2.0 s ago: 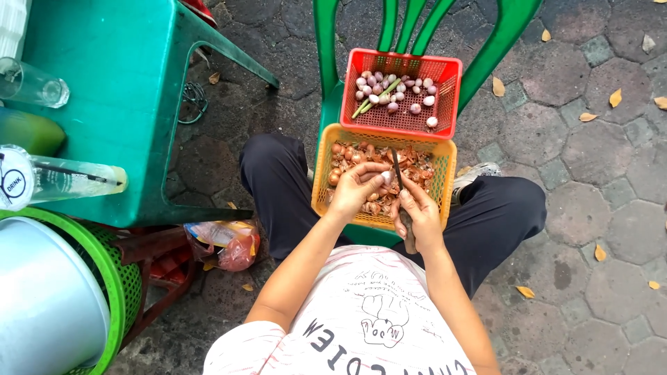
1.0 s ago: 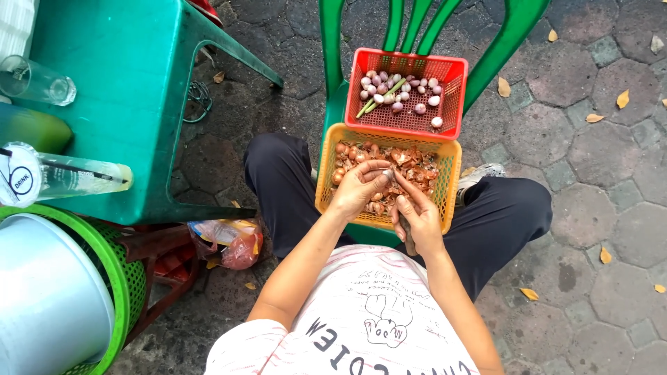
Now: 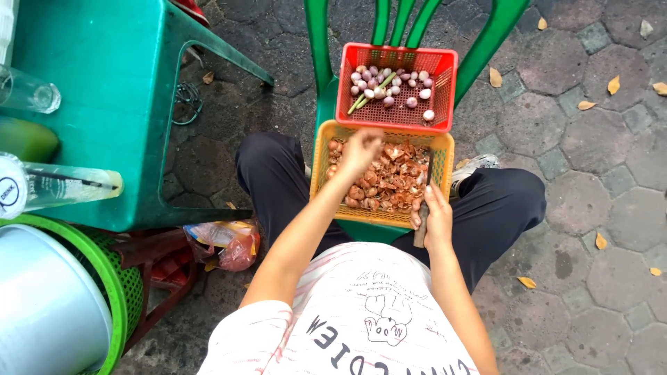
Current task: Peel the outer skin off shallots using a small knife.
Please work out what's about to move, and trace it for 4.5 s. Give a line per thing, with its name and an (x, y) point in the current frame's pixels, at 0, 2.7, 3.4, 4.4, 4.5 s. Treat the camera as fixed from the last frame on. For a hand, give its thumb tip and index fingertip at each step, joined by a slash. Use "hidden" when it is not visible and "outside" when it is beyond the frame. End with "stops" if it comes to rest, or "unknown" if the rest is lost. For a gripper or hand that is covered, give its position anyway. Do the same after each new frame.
small dark-bladed knife: (425, 196) hidden (408, 169) (362, 133) (362, 133)
left hand: (378, 140)/(383, 136) (340, 212)/(343, 208) (304, 168)/(300, 159) (327, 149)/(328, 137) (324, 142)/(324, 131)

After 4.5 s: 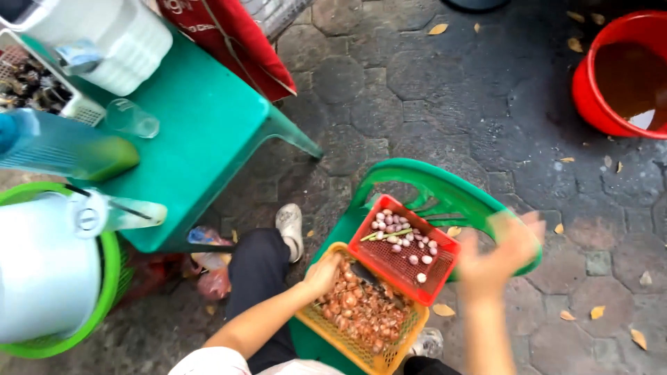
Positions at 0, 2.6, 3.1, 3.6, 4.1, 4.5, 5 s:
left hand: (335, 272)/(339, 262) outside outside outside outside outside outside
right hand: (463, 235)/(490, 224) (575, 125)/(581, 128) outside outside outside outside outside

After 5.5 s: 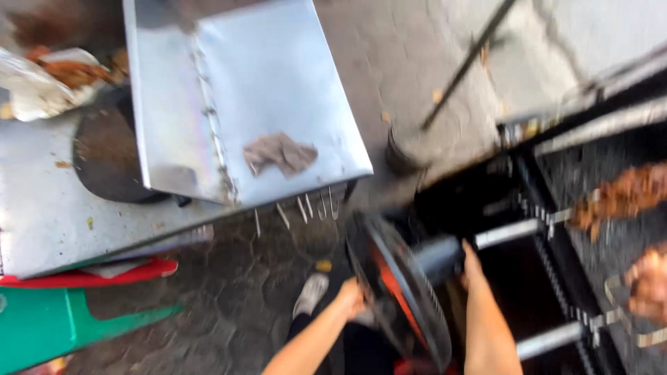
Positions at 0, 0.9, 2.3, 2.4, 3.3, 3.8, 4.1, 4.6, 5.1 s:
black pedestal fan with orange hub: (406, 283) (401, 284) (410, 267) (410, 267) (410, 267) (410, 267) (410, 267) (410, 267) hidden
left hand: (367, 281)/(367, 282) (367, 317)/(380, 307) outside/(238, 364) outside/(227, 367) outside outside outside outside outside
right hand: (464, 240)/(452, 244) (430, 362)/(459, 352) outside (416, 365)/(406, 358) outside outside outside outside outside

